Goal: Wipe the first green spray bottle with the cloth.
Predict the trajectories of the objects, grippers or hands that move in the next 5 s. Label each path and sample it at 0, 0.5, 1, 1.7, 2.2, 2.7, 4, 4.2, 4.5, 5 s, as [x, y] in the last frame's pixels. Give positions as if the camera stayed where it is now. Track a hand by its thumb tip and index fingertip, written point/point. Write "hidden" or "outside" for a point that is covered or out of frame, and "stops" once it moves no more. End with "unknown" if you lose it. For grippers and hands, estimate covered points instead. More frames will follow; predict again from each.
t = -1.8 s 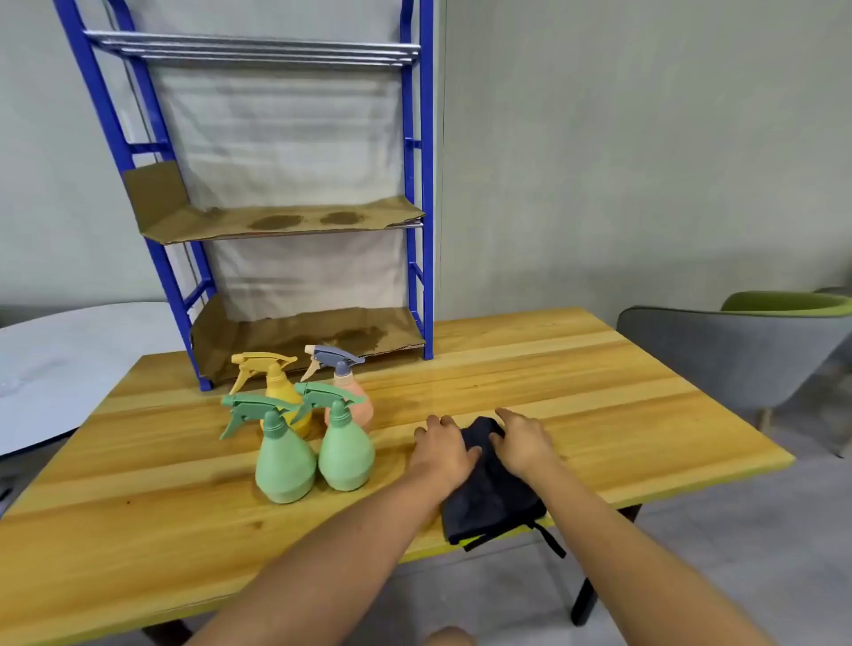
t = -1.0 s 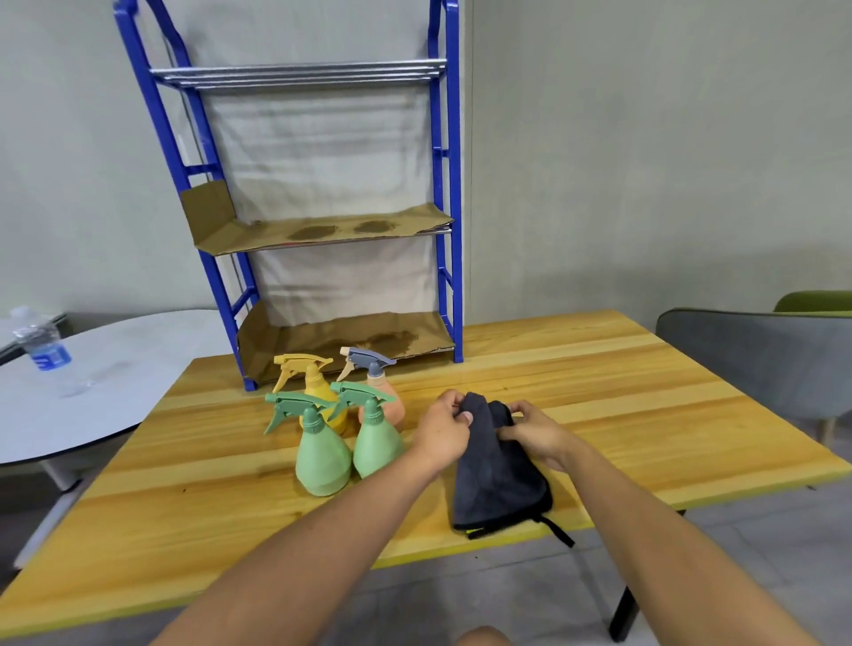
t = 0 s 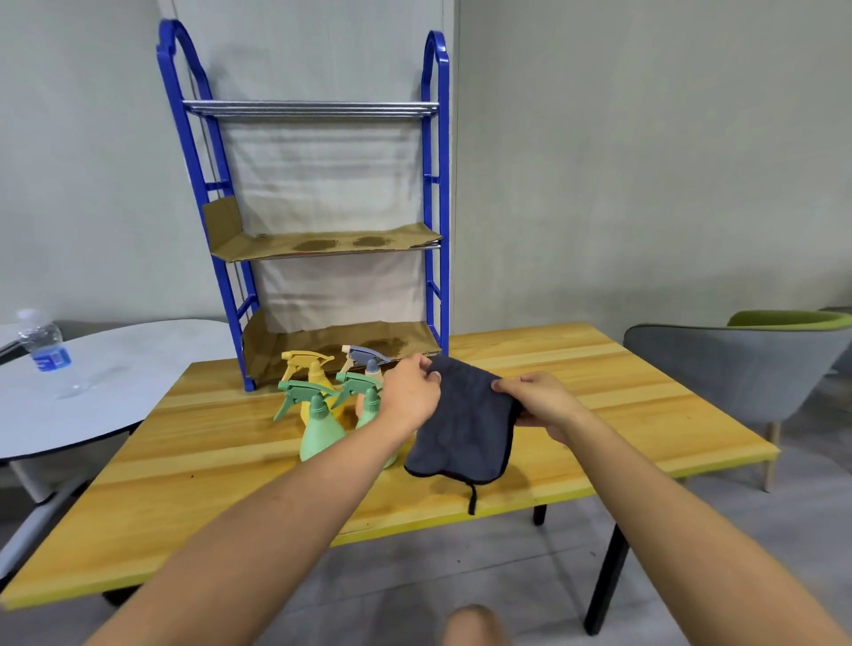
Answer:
dark navy cloth: [466, 422] [436, 424] [398, 435] [367, 436] [362, 432] [358, 457] [391, 461] [369, 444] [380, 459] [401, 450]
green spray bottle: [371, 418] [371, 418] [371, 418] [369, 426] [368, 432] [369, 428] [377, 436] stops
left hand: [433, 372]/[433, 371] [422, 403]/[426, 386] [363, 397]/[388, 388] [361, 381]/[369, 374] [361, 380]/[369, 377] [362, 381]/[370, 377] [369, 390]/[378, 384] stops
right hand: [492, 385]/[501, 395] [428, 384]/[429, 377] [398, 407]/[405, 387] [392, 443]/[372, 428] [381, 442]/[364, 430] [381, 471]/[359, 460] [377, 498]/[360, 492] [385, 444]/[364, 434] [404, 454]/[382, 445] [412, 433]/[393, 423]

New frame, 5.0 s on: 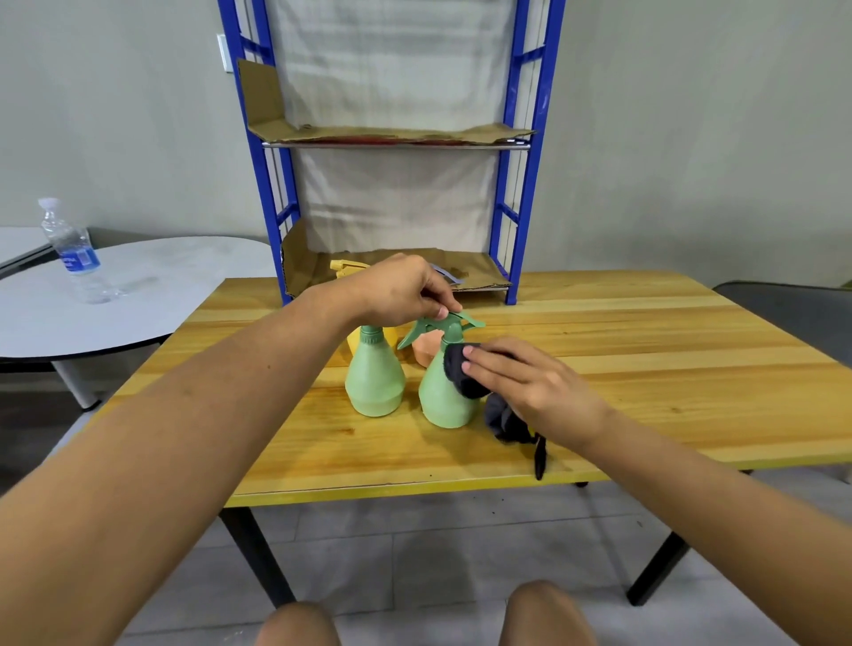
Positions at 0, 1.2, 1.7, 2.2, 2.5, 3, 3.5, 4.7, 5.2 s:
dark navy cloth: [482, 390] [469, 401] [436, 385] [469, 377] [478, 378] [412, 364] [407, 378] [477, 392] [509, 355]
left hand: [444, 313]/[458, 307] [443, 312]/[455, 307] [444, 312]/[454, 308] [444, 309]/[455, 308] [432, 306]/[455, 314] [424, 309]/[451, 316] [426, 308]/[453, 315] [432, 306]/[457, 313] [436, 319]/[431, 294]
right hand: [496, 371]/[472, 356] [491, 404]/[465, 386] [453, 394]/[428, 382] [482, 374]/[459, 349] [474, 356]/[459, 331] [434, 373]/[411, 352] [438, 381]/[411, 364] [487, 374]/[465, 347] [508, 328]/[477, 298]

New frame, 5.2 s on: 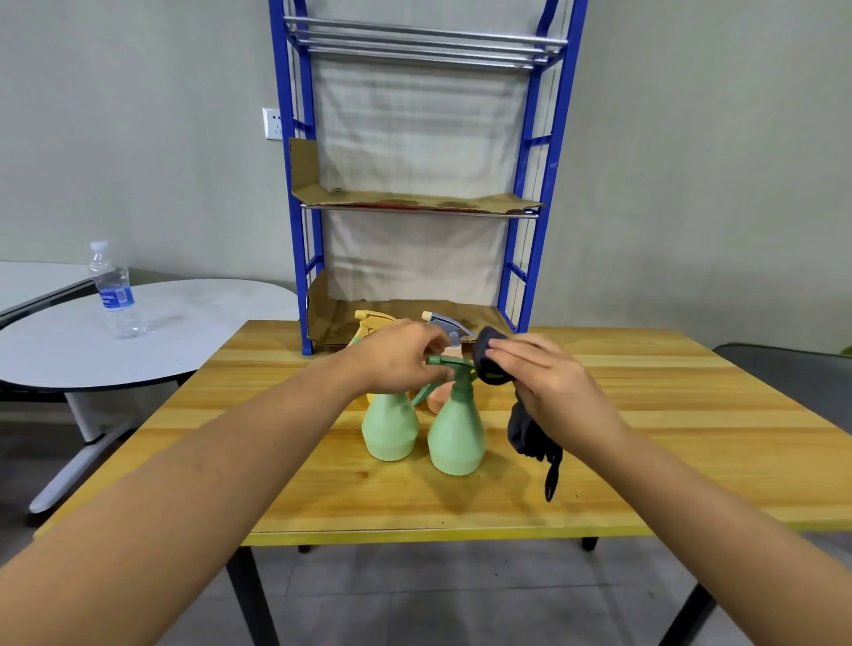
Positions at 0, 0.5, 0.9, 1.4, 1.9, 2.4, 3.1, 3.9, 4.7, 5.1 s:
dark navy cloth: [520, 406] [527, 404] [506, 410] [541, 449] [539, 465] [494, 455] [435, 450] [486, 451] [484, 463] [447, 448]
left hand: [454, 369]/[449, 346] [449, 365]/[442, 358] [449, 364]/[443, 357] [468, 360]/[477, 351] [464, 367]/[476, 368] [470, 377]/[461, 361] [459, 366]/[463, 359] stops
right hand: [520, 381]/[492, 351] [512, 367]/[479, 360] [518, 375]/[489, 368] [550, 422]/[516, 405] [541, 446]/[503, 428] [505, 442]/[474, 419] [447, 476]/[428, 471] [497, 442]/[468, 427] [495, 459]/[467, 440] [463, 456]/[435, 443]

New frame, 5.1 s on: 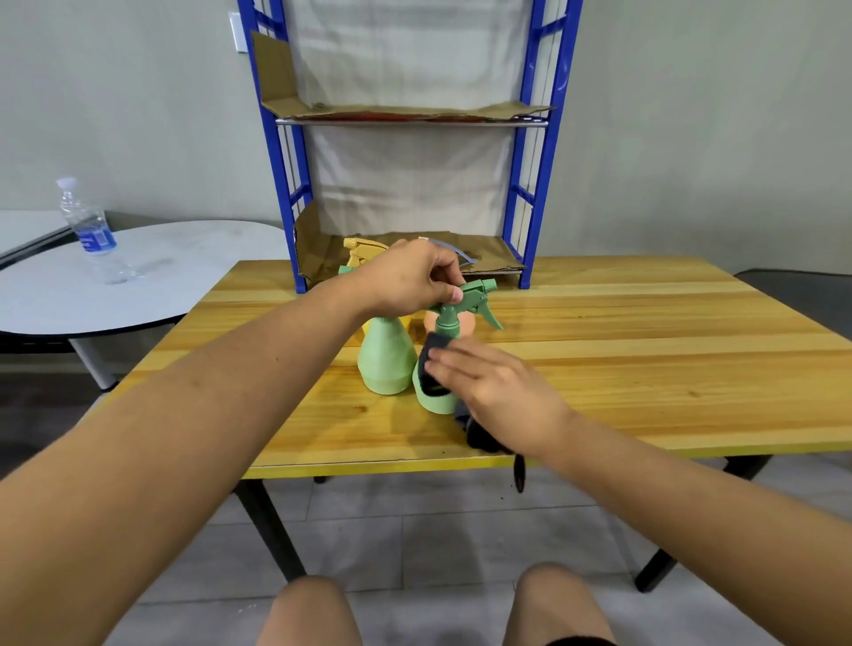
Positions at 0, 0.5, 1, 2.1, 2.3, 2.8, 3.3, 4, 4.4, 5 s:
dark navy cloth: [446, 380] [445, 388] [471, 375] [449, 343] [498, 374] [510, 387] [557, 411] [555, 459] [536, 444] [539, 440]
green spray bottle: [441, 357] [444, 356] [442, 359] [446, 360] [448, 359] [448, 358] [454, 359] [471, 357] [471, 337] [480, 332]
left hand: [461, 296]/[459, 292] [459, 297]/[457, 293] [456, 287]/[461, 292] [451, 295]/[464, 288] [452, 296]/[465, 288] [453, 292]/[464, 281] [452, 384]/[435, 346] [490, 342]/[454, 322] [487, 308]/[479, 298] [499, 308]/[486, 300]
right hand: [462, 387]/[433, 374] [455, 404]/[427, 399] [485, 352]/[461, 335] [472, 355]/[454, 331] [511, 342]/[496, 315] [525, 365]/[503, 333] [562, 367]/[537, 334] [554, 413]/[535, 385] [543, 404]/[536, 361] [549, 399]/[542, 353]

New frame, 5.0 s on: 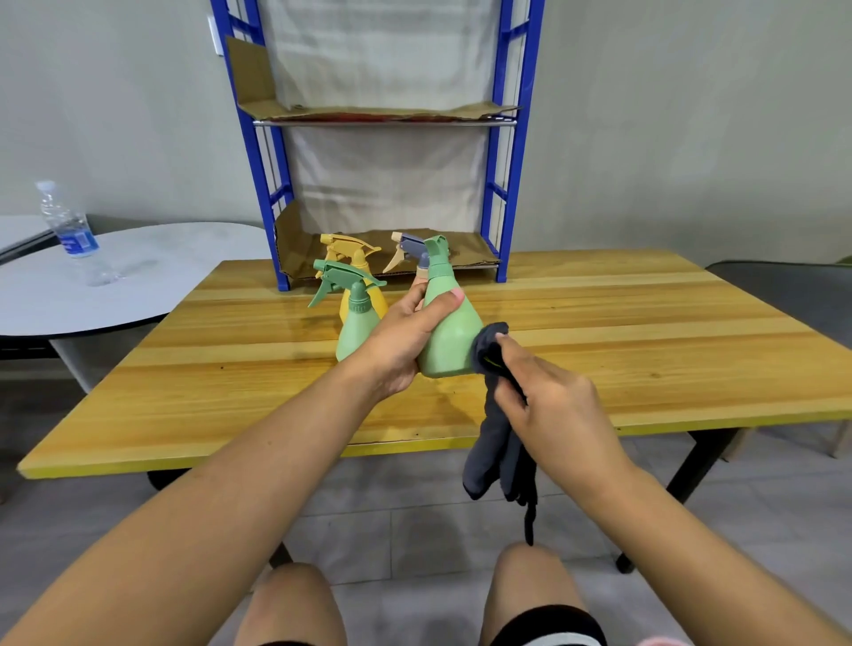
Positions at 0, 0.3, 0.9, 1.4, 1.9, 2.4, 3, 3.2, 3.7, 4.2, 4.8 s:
dark navy cloth: [499, 416] [486, 403] [489, 406] [475, 398] [487, 381] [470, 392] [469, 391] [467, 400] [475, 388] stops
green spray bottle: [447, 318] [446, 311] [443, 316] [455, 310] [453, 314] [450, 317] [448, 323] [456, 331] [450, 337] [450, 340] [450, 344]
left hand: [462, 295]/[454, 289] [467, 292]/[450, 276] [472, 308]/[454, 301] [470, 315]/[464, 318] [464, 324]/[467, 312] [457, 315]/[458, 305] [469, 321]/[456, 303] [471, 328]/[464, 319] [470, 329]/[462, 321] [472, 328]/[458, 315] [467, 348]/[460, 335]
right hand: [507, 377]/[502, 335] [491, 387]/[484, 347] [506, 396]/[494, 351] [499, 410]/[483, 363] [517, 405]/[490, 352] [507, 401]/[471, 373] [498, 403]/[466, 367] [499, 408]/[465, 380] [474, 413]/[451, 393] [472, 424]/[449, 405] [476, 419]/[450, 403]

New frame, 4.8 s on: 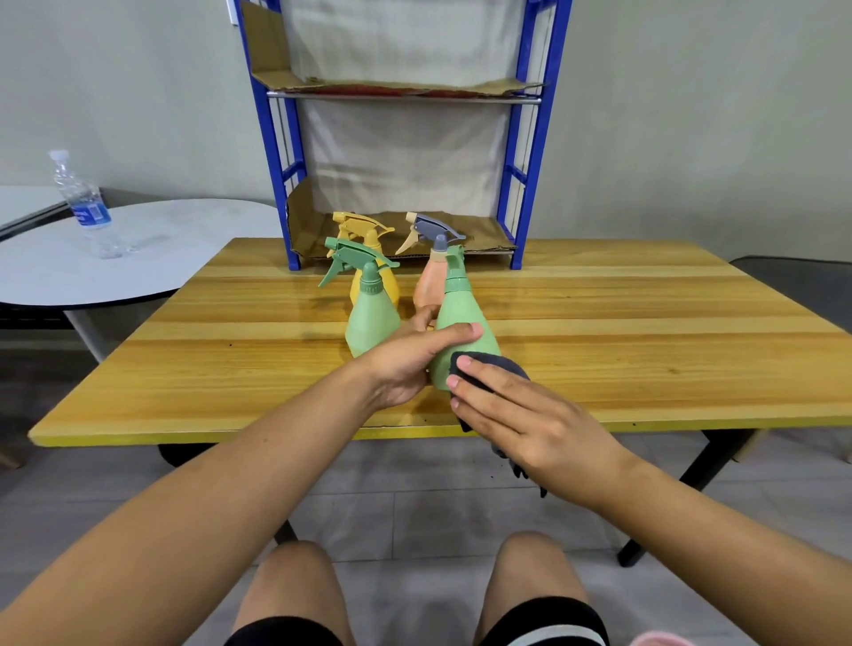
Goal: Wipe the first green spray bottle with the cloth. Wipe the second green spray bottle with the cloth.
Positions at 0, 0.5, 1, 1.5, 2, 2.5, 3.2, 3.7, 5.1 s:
dark navy cloth: [485, 380] [486, 381] [515, 363] [518, 385] [518, 384] [534, 376] [314, 390] [219, 398] [224, 325]
green spray bottle: [463, 329] [470, 330] [494, 322] [501, 316] [503, 314] [464, 231] [185, 313] [127, 332] [175, 237]
left hand: [481, 334]/[473, 320] [478, 332]/[477, 326] [482, 296]/[487, 315] [486, 287]/[488, 308] [489, 288]/[480, 288] [481, 235]/[460, 224] [210, 322]/[180, 299] [161, 347]/[132, 322] [227, 303]/[245, 272]
right hand: [488, 407]/[462, 389] [492, 409]/[464, 387] [523, 387]/[497, 361] [531, 387]/[507, 359] [535, 401]/[507, 376] [542, 359]/[508, 332] [298, 361]/[248, 343] [246, 402]/[211, 359] [276, 322]/[251, 285]

